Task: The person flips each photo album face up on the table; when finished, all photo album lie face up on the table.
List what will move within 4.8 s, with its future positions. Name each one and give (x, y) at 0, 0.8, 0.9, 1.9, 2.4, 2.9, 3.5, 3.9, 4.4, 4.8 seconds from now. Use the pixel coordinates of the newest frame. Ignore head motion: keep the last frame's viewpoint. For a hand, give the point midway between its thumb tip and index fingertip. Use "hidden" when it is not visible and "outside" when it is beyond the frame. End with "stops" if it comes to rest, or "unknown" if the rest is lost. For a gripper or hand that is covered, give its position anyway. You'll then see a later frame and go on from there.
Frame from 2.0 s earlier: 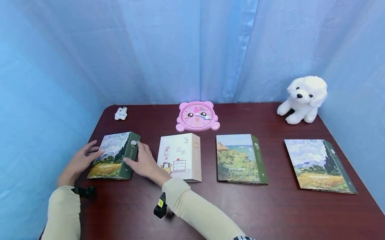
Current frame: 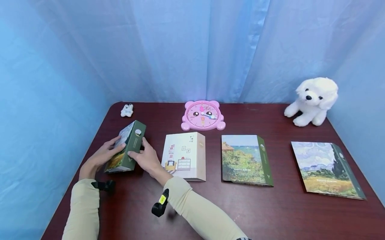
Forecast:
wheat field painting photo album: (126, 148) (127, 147) (125, 147) (117, 147) (113, 148) (111, 151) (112, 154) stops
left hand: (127, 139) (126, 135) (124, 134) (113, 135) (110, 134) (106, 137) (104, 143) (103, 144) (101, 144) (99, 138)
right hand: (139, 143) (136, 138) (136, 136) (129, 139) (126, 150) (125, 154) (124, 159) (124, 161) (125, 159) (136, 145)

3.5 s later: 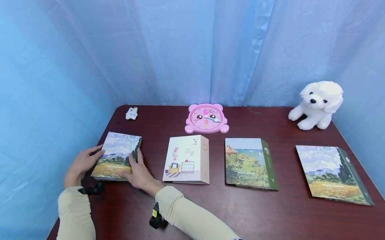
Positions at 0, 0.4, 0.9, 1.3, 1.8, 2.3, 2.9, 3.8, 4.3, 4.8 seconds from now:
cream cartoon room photo album: (186, 159) (186, 159) (186, 159) (186, 159) (186, 159) (186, 159) (186, 159) (189, 159) (197, 156) (200, 154)
left hand: (109, 145) (108, 146) (106, 146) (105, 140) (118, 131) (146, 134) (173, 149) (181, 153) (190, 152) (199, 147)
right hand: (129, 161) (129, 163) (129, 161) (140, 147) (164, 134) (194, 134) (205, 150) (207, 151) (209, 145) (216, 144)

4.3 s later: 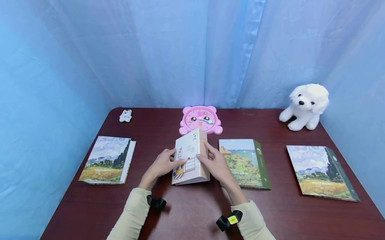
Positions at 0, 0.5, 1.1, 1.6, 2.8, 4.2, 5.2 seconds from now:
cream cartoon room photo album: (191, 157) (195, 155) (194, 153) (184, 153) (169, 154) (164, 158) (161, 158)
left hand: (185, 154) (193, 149) (193, 141) (183, 139) (164, 141) (155, 148) (150, 141)
right hand: (203, 146) (210, 145) (207, 140) (196, 139) (184, 150) (179, 156) (187, 149)

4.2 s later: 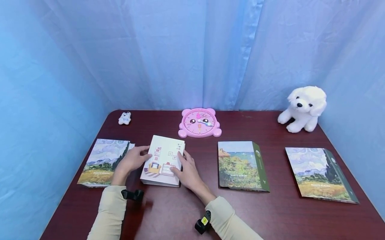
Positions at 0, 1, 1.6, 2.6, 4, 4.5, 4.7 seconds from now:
green seaside painting photo album: (242, 166) (242, 166) (242, 166) (243, 166) (249, 162) (253, 161) (255, 161)
left hand: (154, 151) (149, 143) (171, 141) (221, 155) (240, 159) (245, 157) (247, 156)
right hand: (178, 158) (186, 152) (219, 141) (258, 154) (261, 148) (264, 146) (264, 144)

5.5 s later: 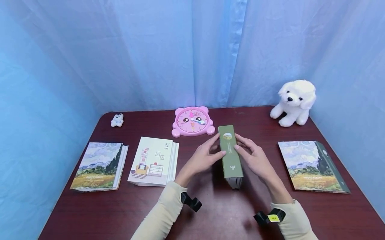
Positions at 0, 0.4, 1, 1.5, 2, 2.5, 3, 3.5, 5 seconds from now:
green seaside painting photo album: (231, 156) (221, 157) (216, 161) (216, 163) (218, 164) (214, 164) stops
left hand: (226, 142) (220, 144) (208, 147) (204, 149) (204, 151) (200, 152) (199, 150) (196, 142) (264, 157)
right hand: (237, 140) (228, 146) (225, 153) (224, 154) (227, 155) (226, 156) (227, 156) (240, 154) (333, 162)

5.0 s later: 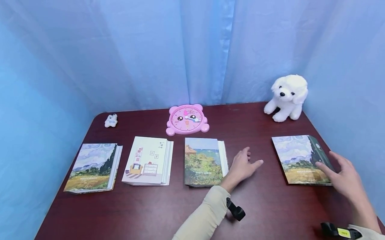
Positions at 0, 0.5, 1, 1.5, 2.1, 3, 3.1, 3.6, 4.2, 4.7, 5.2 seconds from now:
wheat field painting photo album: (304, 160) (304, 160) (306, 160) (308, 159) (311, 155) (313, 149) (312, 149) (303, 148) (293, 146) (273, 149) (268, 153)
left hand: (258, 152) (276, 155) (287, 163) (288, 165) (299, 165) (301, 160) (300, 158) (295, 148) (286, 141) (272, 143) (262, 147)
right hand: (325, 155) (325, 158) (326, 159) (330, 158) (340, 152) (340, 148) (338, 147) (321, 146) (306, 145) (282, 148) (276, 153)

